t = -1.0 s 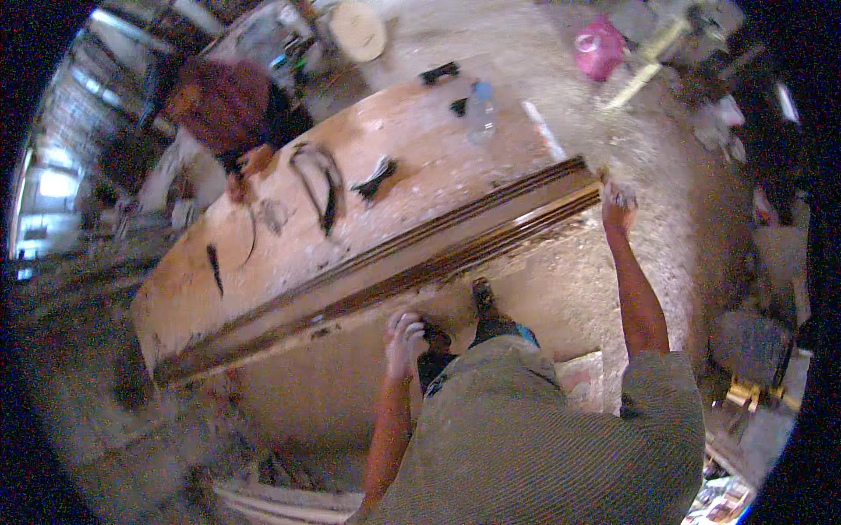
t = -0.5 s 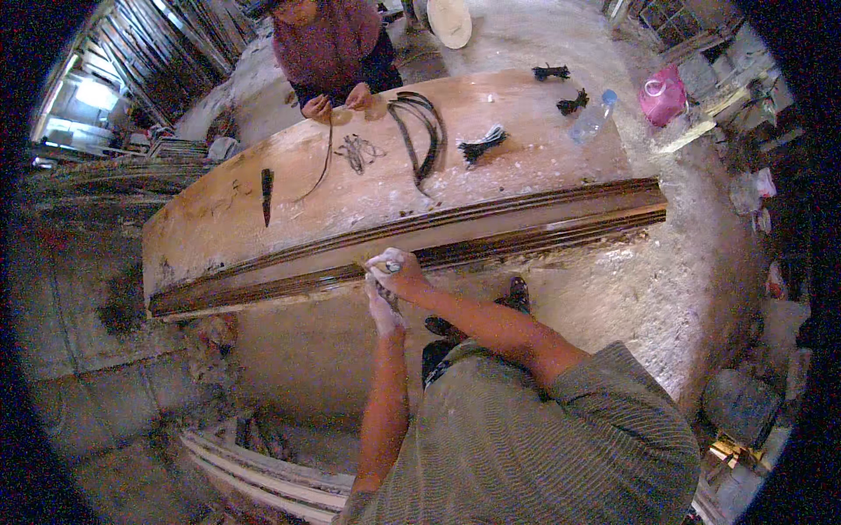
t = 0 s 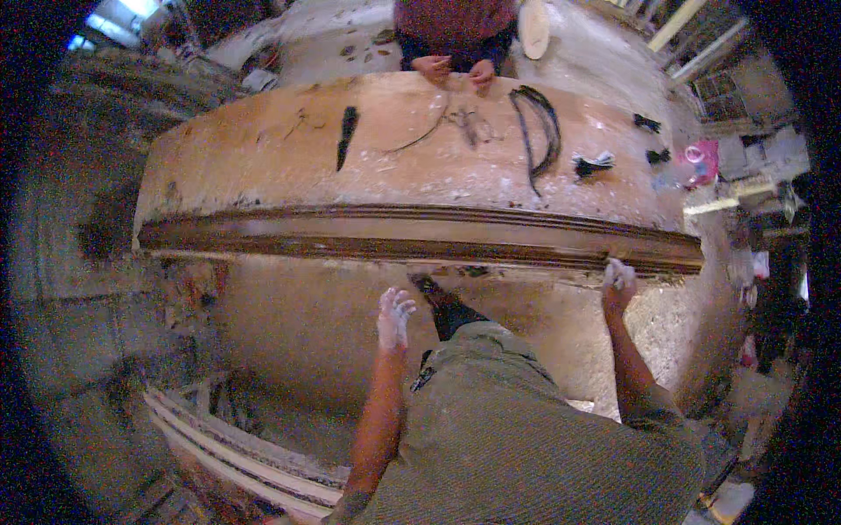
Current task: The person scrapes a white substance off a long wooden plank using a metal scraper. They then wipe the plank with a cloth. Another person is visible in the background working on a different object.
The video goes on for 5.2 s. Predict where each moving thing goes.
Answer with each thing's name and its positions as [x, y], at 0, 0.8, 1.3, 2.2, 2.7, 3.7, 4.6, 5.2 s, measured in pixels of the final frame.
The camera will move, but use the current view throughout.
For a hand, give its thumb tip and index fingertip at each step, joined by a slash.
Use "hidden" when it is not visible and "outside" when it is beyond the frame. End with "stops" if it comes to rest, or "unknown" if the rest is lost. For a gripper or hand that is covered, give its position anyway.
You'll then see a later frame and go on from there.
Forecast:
small hand scraper tool: [612, 266] [414, 252] [219, 235] [185, 231] [190, 210] [262, 214] [320, 205] [453, 217]
left hand: [387, 293]/[394, 286] [265, 272]/[277, 265] [218, 292]/[226, 285] [185, 291]/[190, 284] [173, 274]/[181, 267] [169, 262]/[179, 256] [189, 228]/[196, 228] [258, 175]/[269, 167]
right hand: [614, 267]/[614, 262] [409, 253]/[409, 246] [223, 254]/[218, 246] [187, 241]/[183, 233] [184, 210]/[193, 210] [251, 220]/[264, 218] [315, 212]/[319, 208] [434, 222]/[440, 220]

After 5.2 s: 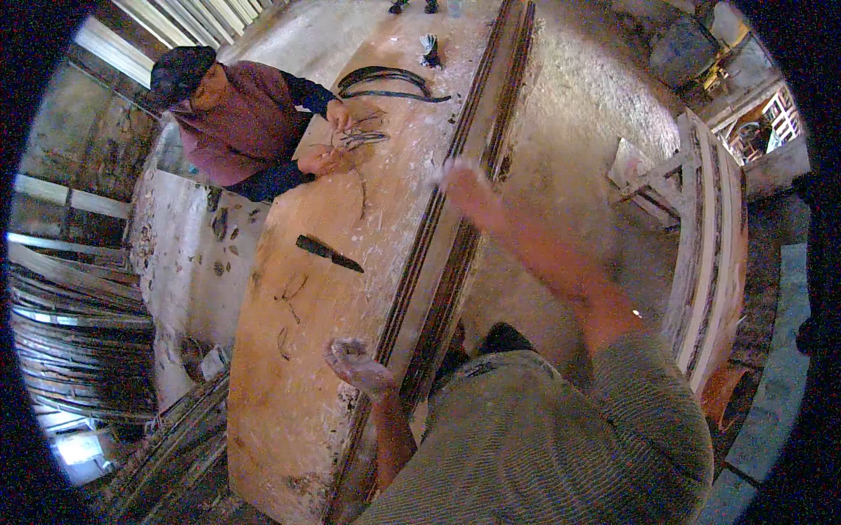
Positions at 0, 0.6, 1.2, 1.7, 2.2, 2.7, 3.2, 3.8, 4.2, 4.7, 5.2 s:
small hand scraper tool: [447, 173] [476, 76] [488, 59] [482, 88] [510, 25] [524, 3] [501, 27] [492, 48] [408, 193] [321, 381] [286, 452]
left hand: [337, 349]/[330, 339] [441, 218]/[437, 217] [451, 152]/[447, 154] [449, 74]/[443, 76] [508, 38]/[502, 42] [499, 42]/[494, 44] [519, 52]/[512, 56] [537, 180]/[530, 185] [471, 260]/[466, 265] [373, 400]/[370, 401] [354, 483]/[352, 480]
right hand: [446, 192]/[444, 188] [477, 91]/[479, 92] [489, 72]/[492, 72] [488, 89]/[489, 93] [514, 28]/[512, 28] [520, 3]/[519, 6] [497, 31]/[498, 29] [486, 51]/[484, 48] [411, 207]/[417, 201] [327, 391]/[329, 381] [300, 459]/[300, 452]

